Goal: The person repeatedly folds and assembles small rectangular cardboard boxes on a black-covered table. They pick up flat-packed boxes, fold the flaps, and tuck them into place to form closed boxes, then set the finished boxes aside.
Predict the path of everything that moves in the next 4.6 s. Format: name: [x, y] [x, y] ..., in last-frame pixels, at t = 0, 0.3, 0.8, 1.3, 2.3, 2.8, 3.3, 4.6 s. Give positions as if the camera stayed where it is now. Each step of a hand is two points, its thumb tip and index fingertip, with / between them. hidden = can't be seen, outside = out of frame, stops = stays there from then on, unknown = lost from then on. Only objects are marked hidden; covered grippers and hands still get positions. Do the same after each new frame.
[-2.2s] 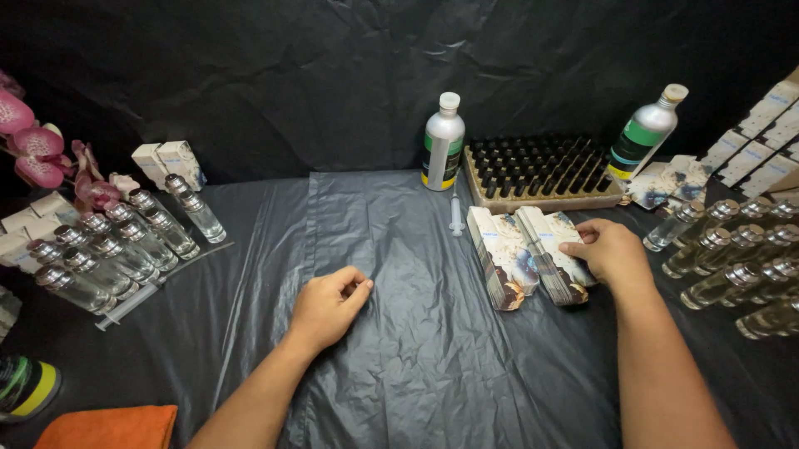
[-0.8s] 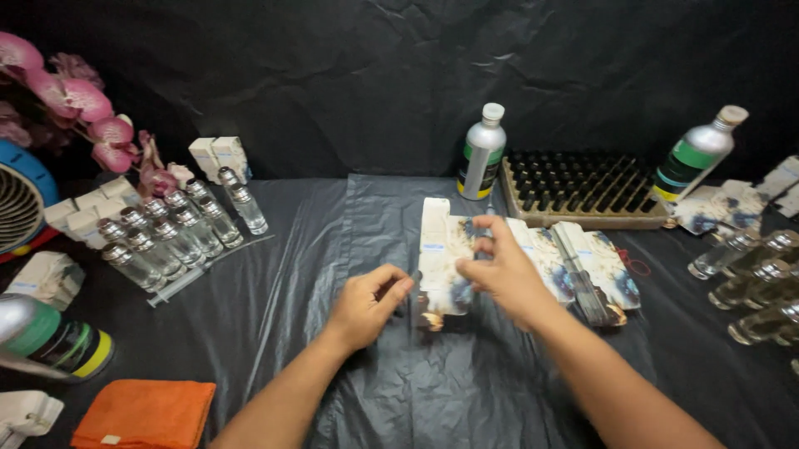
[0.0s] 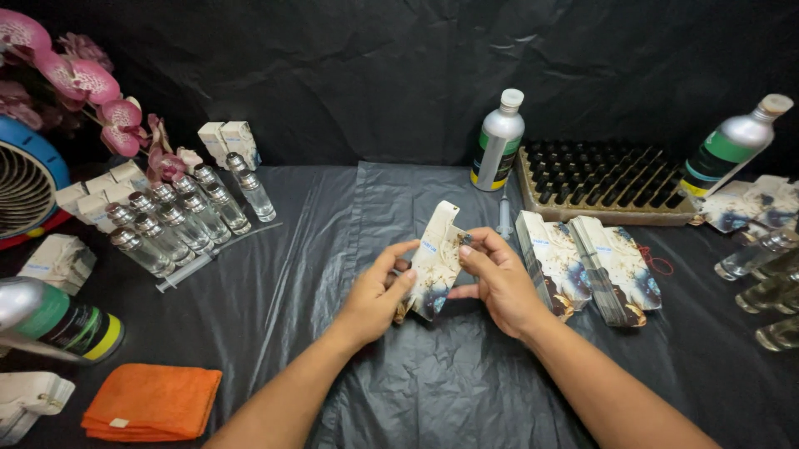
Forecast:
floral printed cardboard perfume box: [434, 262] [438, 270] [437, 270] [438, 261] [441, 270] [443, 273] [438, 268] [450, 248]
left hand: [408, 270]/[413, 247] [444, 315]/[428, 251] [440, 301]/[434, 269] [440, 289]/[440, 291] [443, 302]/[442, 300] [445, 304]/[443, 303] [444, 298]/[442, 297] [422, 284]/[413, 258]
right hand: [460, 248]/[456, 242] [458, 245]/[461, 241] [434, 274]/[453, 235] [435, 277]/[433, 271] [437, 274]/[435, 271] [439, 271]/[437, 267] [434, 285]/[432, 279] [486, 237]/[479, 236]

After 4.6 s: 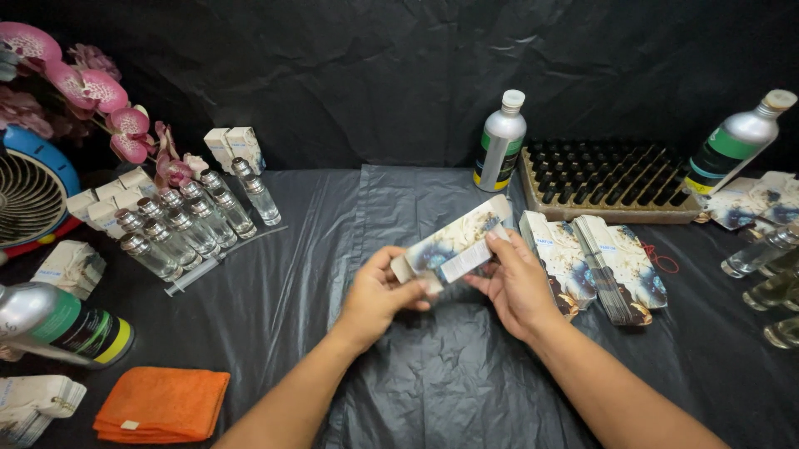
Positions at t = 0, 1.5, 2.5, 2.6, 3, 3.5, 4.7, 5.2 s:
floral printed cardboard perfume box: [454, 248] [441, 298] [457, 319] [458, 319] [455, 318] [461, 322] [458, 321] [452, 314]
left hand: [427, 284]/[418, 259] [436, 300]/[431, 251] [452, 312]/[452, 278] [453, 314]/[453, 279] [452, 313]/[452, 276] [457, 318]/[455, 279] [453, 316]/[453, 278] [447, 309]/[444, 270]
right hand: [490, 237]/[483, 236] [447, 289]/[447, 262] [453, 259]/[455, 247] [452, 260]/[456, 247] [465, 254]/[458, 243] [459, 259]/[462, 248] [460, 256]/[457, 245] [461, 256]/[450, 242]

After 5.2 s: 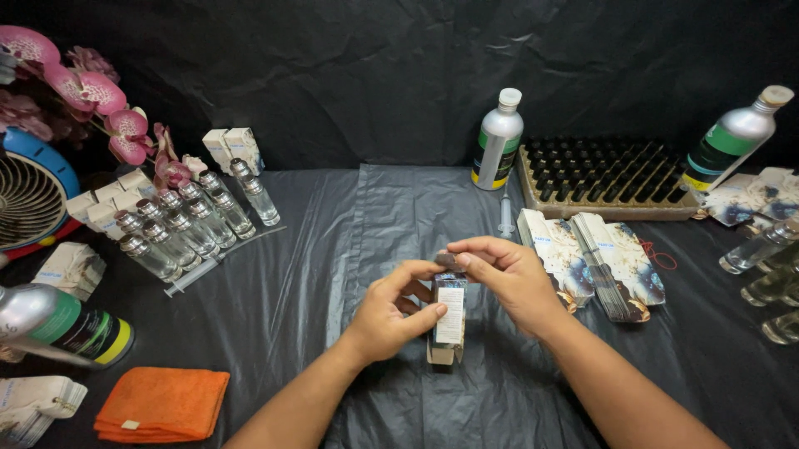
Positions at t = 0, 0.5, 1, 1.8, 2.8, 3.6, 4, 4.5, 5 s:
floral printed cardboard perfume box: [448, 313] [443, 311] [440, 310] [438, 260] [440, 292] [454, 310] stops
left hand: [443, 309]/[439, 269] [440, 303]/[433, 267] [434, 299]/[426, 264] [407, 270]/[388, 244] [441, 302]/[436, 258] [453, 322]/[451, 277] stops
right hand: [456, 255]/[446, 242] [455, 261]/[444, 251] [453, 268]/[443, 262] [457, 266]/[473, 212] [445, 279]/[456, 244] [453, 254]/[459, 242] [458, 253]/[457, 240] [457, 252]/[455, 240] [466, 253]/[457, 243]

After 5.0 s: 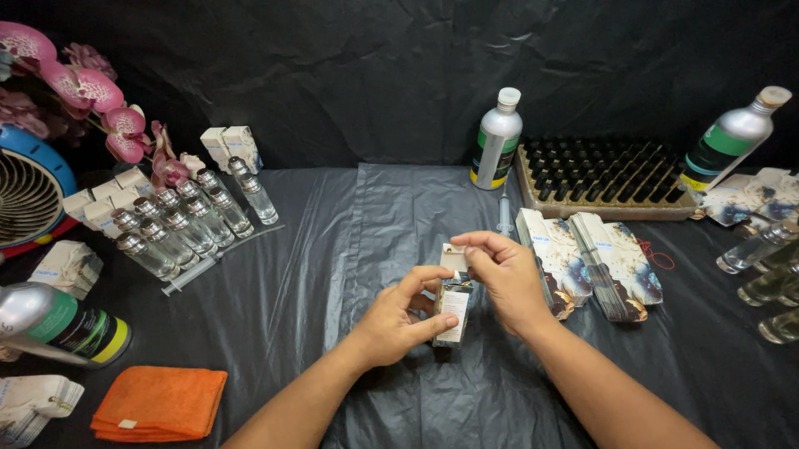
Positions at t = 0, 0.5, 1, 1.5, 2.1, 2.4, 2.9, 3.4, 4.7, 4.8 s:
floral printed cardboard perfume box: [453, 308] [453, 310] [446, 304] [437, 300] [437, 293] [438, 287] [428, 280] [430, 279] [436, 290] [436, 291]
left hand: [452, 319]/[450, 277] [453, 320]/[449, 276] [446, 315]/[445, 268] [439, 314]/[436, 258] [436, 306]/[420, 242] [437, 302]/[425, 248] [427, 294]/[417, 252] [431, 292]/[422, 251] [435, 300]/[425, 254] [437, 302]/[426, 256]
right hand: [466, 252]/[456, 242] [455, 250]/[453, 238] [463, 249]/[447, 233] [449, 275]/[448, 222] [446, 271]/[452, 217] [446, 270]/[453, 216] [612, 164]/[616, 144] [681, 158]/[675, 159] [458, 223]/[454, 204] [450, 230]/[448, 213]

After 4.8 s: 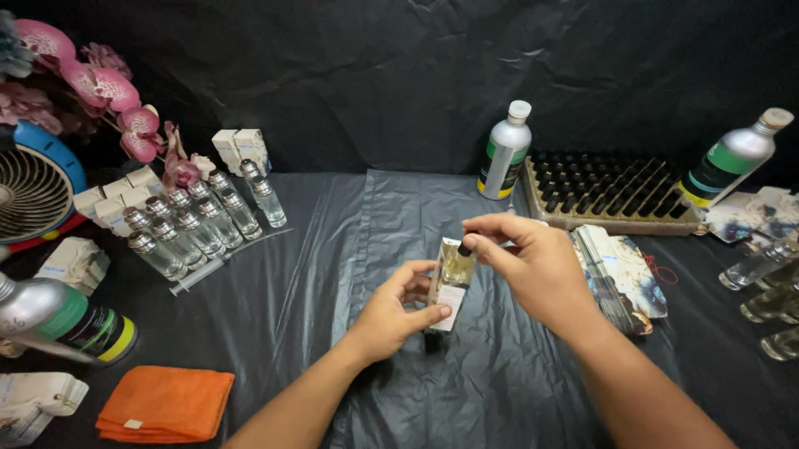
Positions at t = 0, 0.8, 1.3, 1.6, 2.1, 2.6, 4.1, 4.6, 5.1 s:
floral printed cardboard perfume box: [447, 299] [443, 297] [435, 286] [440, 289] [445, 297] [444, 295] [431, 260] [443, 258] [442, 263]
left hand: [448, 310]/[438, 264] [446, 307]/[436, 263] [438, 295]/[419, 243] [442, 299]/[431, 248] [448, 303]/[442, 261] [445, 301]/[423, 260] [436, 284]/[416, 262] [428, 282]/[425, 265] [430, 285]/[422, 257]
right hand: [468, 240]/[465, 223] [456, 256]/[452, 239] [446, 277]/[440, 243] [447, 280]/[442, 256] [460, 246]/[445, 236] [454, 256]/[443, 250] [455, 258]/[442, 231] [446, 272]/[451, 216] [447, 278]/[443, 229]

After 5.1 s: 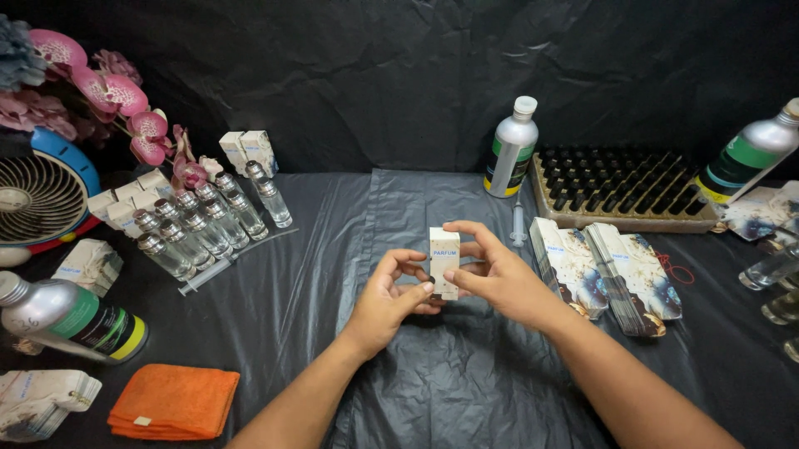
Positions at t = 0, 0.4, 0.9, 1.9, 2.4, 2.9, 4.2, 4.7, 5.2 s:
floral printed cardboard perfume box: [443, 263] [439, 275] [435, 271] [384, 219] [456, 172] [469, 169] [468, 180] [469, 180] [472, 186]
left hand: [431, 285]/[423, 257] [433, 292]/[420, 242] [431, 289]/[422, 240] [389, 233]/[368, 193] [453, 183]/[452, 154] [464, 181]/[467, 149] [463, 192]/[466, 158] [463, 192]/[466, 157] [466, 198]/[470, 163]
right hand: [448, 278]/[444, 228] [442, 288]/[436, 238] [442, 292]/[440, 229] [478, 315]/[474, 308] [478, 314]/[472, 297] stops

